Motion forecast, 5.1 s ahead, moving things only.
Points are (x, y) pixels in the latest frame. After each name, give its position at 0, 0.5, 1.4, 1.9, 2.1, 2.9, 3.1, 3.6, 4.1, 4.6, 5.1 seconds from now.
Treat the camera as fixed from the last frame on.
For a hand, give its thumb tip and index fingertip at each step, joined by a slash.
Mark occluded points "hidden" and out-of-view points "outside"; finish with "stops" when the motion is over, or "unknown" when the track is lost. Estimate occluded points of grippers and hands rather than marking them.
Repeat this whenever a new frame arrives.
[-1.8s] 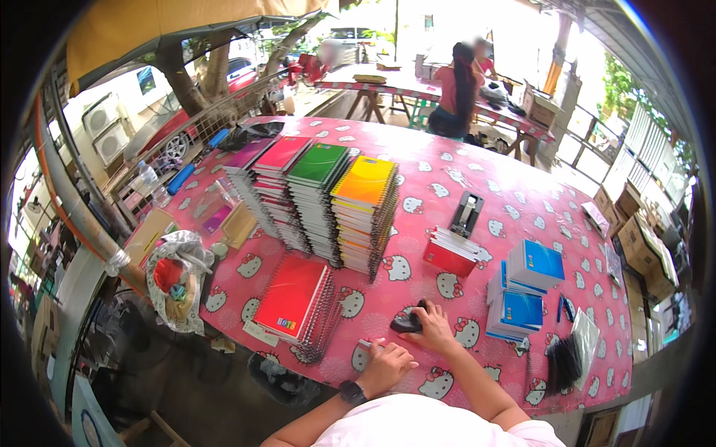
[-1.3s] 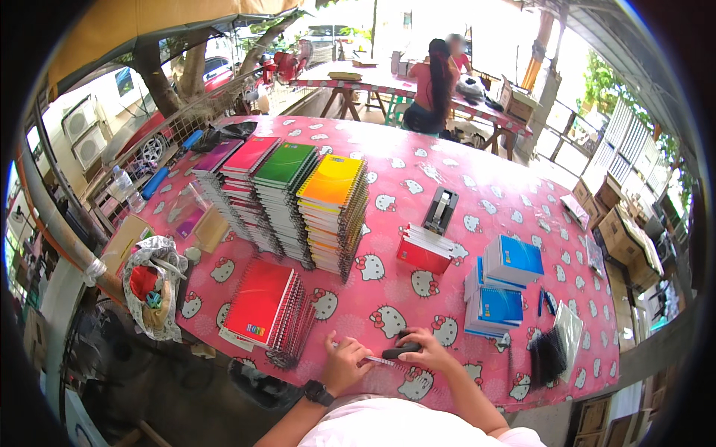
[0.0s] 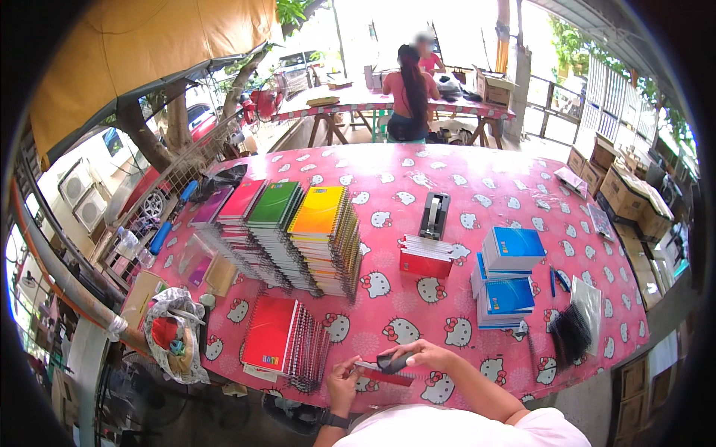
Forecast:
black curved rubber pad: (393, 362) (387, 362) (408, 343) stops
red spiral notebook: (384, 375) (387, 375) (385, 366) (388, 379) (382, 371) (378, 374) (360, 367) (271, 333) stops
red spiral notebook: (425, 265) (425, 265) (425, 265) (425, 265) (425, 265) (425, 265) (425, 265) (425, 265) (425, 265) (417, 260) (381, 362)
left hand: (364, 369)/(357, 358) (360, 368)/(357, 358) (374, 360)/(372, 354) (372, 364)/(369, 361) (374, 363)/(370, 360) (370, 365)/(358, 356) (353, 374)/(326, 348) (241, 345)/(237, 338) (211, 365)/(218, 339) (214, 401)/(192, 384) (381, 368)/(384, 340)
right hand: (397, 367)/(388, 361) (394, 364)/(384, 361) (380, 363)/(380, 352) (376, 365)/(380, 355) (377, 363)/(379, 356) (376, 363)/(376, 357) (367, 321)/(365, 316) (285, 291)/(285, 284) (298, 299)/(293, 291) (427, 254)/(429, 251) (375, 362)/(375, 353)

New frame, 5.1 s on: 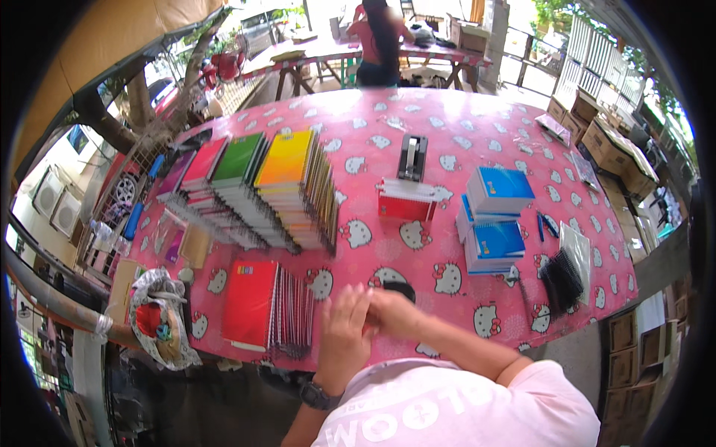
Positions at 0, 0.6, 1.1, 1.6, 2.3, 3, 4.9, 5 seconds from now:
black curved rubber pad: (399, 292) (399, 292) (399, 292) (399, 292) (399, 292) (399, 292) (399, 323) (401, 322)
red spiral notebook: (369, 318) (371, 325) (373, 324) (373, 329) (374, 326) (365, 327) (359, 337) (360, 338)
black spiral binding coil: hidden hidden hidden hidden (416, 321) (419, 326) (395, 344) (396, 344)
left hand: (371, 326)/(370, 295) (361, 328)/(365, 321) (377, 329)/(379, 321) (379, 334)/(381, 327) (382, 331)/(382, 323) (395, 334)/(393, 323) (374, 345)/(372, 337) (373, 346)/(372, 338)
right hand: (363, 319)/(362, 310) (522, 279)/(530, 277) (535, 274)/(540, 267) (545, 274)/(549, 272) (413, 324)/(407, 317) (407, 330)/(398, 315) (396, 336)/(388, 324) (398, 335)/(389, 323)

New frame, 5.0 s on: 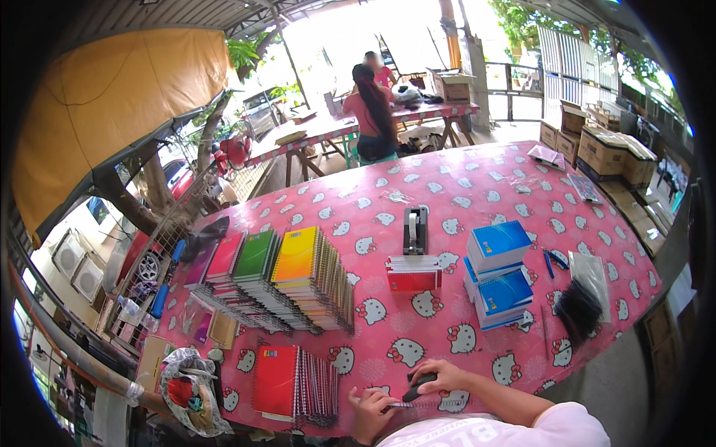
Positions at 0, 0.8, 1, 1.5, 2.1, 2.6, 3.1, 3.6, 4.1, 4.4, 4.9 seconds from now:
black curved rubber pad: (420, 386) (429, 355) (429, 355) (422, 358) (417, 399) (415, 366) (432, 351) stops
red spiral notebook: (385, 403) (389, 398) (388, 396) (387, 403) (378, 406) (381, 404) (386, 398) (392, 392) (389, 385) stops
black spiral binding coil: (420, 406) (430, 391) (430, 393) (431, 397) (424, 400) (418, 403) (417, 391) hidden hidden hidden hidden
left hand: (398, 409)/(396, 402) (406, 401)/(400, 393) (406, 398)/(400, 393) (411, 405)/(399, 399) (392, 409)/(393, 405) (392, 407)/(392, 401) (401, 401)/(396, 394) (392, 391)/(385, 387) (388, 383)/(381, 378) stops
right hand: (418, 397)/(411, 387) (418, 390)/(420, 386) (420, 396)/(425, 391) (422, 376)/(423, 350) (418, 403)/(408, 399) (411, 383)/(410, 366) (407, 398)/(406, 390) (524, 291)/(521, 288) (534, 277)/(554, 260) (539, 277)/(557, 259) (555, 274)/(558, 265)

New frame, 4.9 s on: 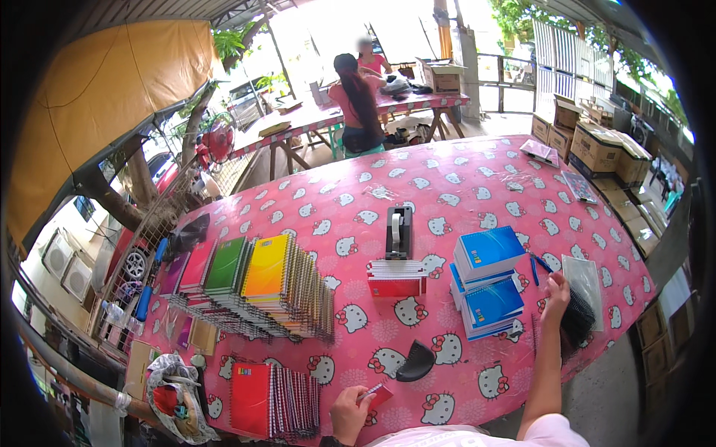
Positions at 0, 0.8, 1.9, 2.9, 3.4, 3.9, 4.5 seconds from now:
black curved rubber pad: (416, 362) (413, 360) (397, 403) (416, 361) stops
red spiral notebook: (375, 397) (381, 403) (370, 408) (371, 403) (369, 404) (379, 398) (359, 394)
black spiral binding coil: hidden hidden hidden (420, 388) (415, 385) (392, 373) (366, 358)
left hand: (374, 393)/(366, 391) (377, 398)/(371, 393) (377, 414)/(376, 407) (379, 404)/(376, 400) (384, 403)/(379, 398) (380, 400)/(373, 395) (352, 391)/(347, 389)
right hand: (549, 281)/(552, 271) (406, 374)/(409, 341) (400, 412)/(389, 401) (393, 403)/(386, 395) (388, 403)/(380, 392) (422, 352)/(420, 337) (535, 262)/(534, 257)

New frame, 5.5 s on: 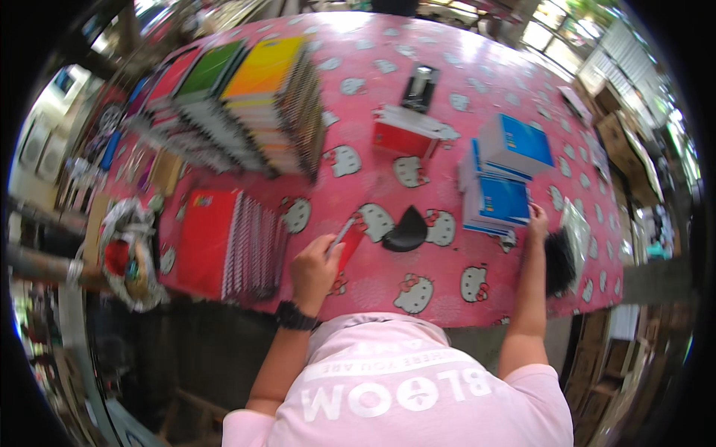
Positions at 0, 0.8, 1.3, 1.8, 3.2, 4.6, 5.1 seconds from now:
black curved rubber pad: (406, 230) (406, 230) (406, 230) (406, 230) (384, 271) (357, 257) (373, 236)
red spiral notebook: (345, 244) (344, 242) (342, 249) (344, 250) (348, 272) (345, 263) (362, 268)
black spiral binding coil: (357, 217) (364, 205) (366, 216) (368, 215) (387, 288) (359, 268) (363, 262)
blue-handled cutting pliers: hidden (566, 221) (372, 251) (364, 255) (463, 267) stops
left hand: (341, 244)/(334, 240) (343, 247)/(334, 241) (348, 246)/(342, 242) (346, 247)/(342, 242) (351, 277)/(355, 265) (322, 259)/(322, 243) (328, 258)/(330, 246)
right hand: (532, 205)/(533, 202) (581, 218)/(569, 216) (375, 265)/(378, 242) (370, 262)/(371, 240) (395, 274)/(380, 266) (360, 260)/(354, 252) (368, 247)/(369, 217)

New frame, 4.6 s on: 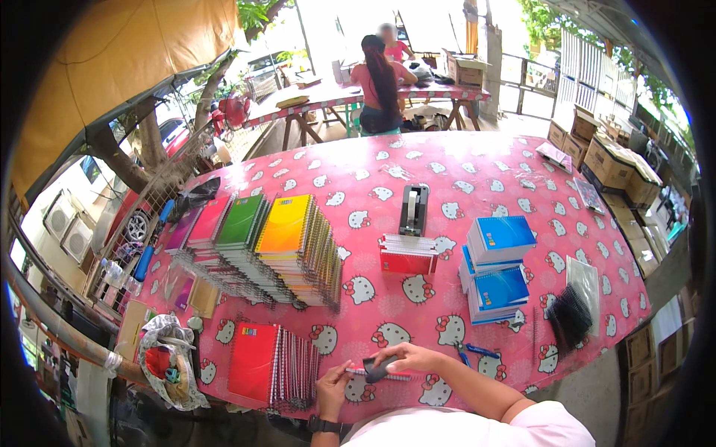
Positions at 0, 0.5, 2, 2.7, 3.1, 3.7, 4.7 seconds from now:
black curved rubber pad: (379, 368) (391, 349) hidden (392, 352) stops
red spiral notebook: (371, 374) (386, 376) (365, 377) (254, 351) (262, 354) stops
black spiral binding coil: (384, 377) (386, 371) (389, 368) (231, 352) (238, 354) stops
left hand: (350, 373)/(348, 360) (355, 371)/(356, 362) (347, 395)/(318, 366) (243, 365)/(224, 359) outside/(240, 445) (354, 365)/(351, 363) (352, 361)/(348, 360)
right hand: (382, 369)/(377, 364) (389, 358)/(386, 334) (349, 351)/(346, 338) (277, 328)/(275, 299) (369, 301)/(365, 289) (446, 345)/(449, 339) (413, 326)/(411, 315)

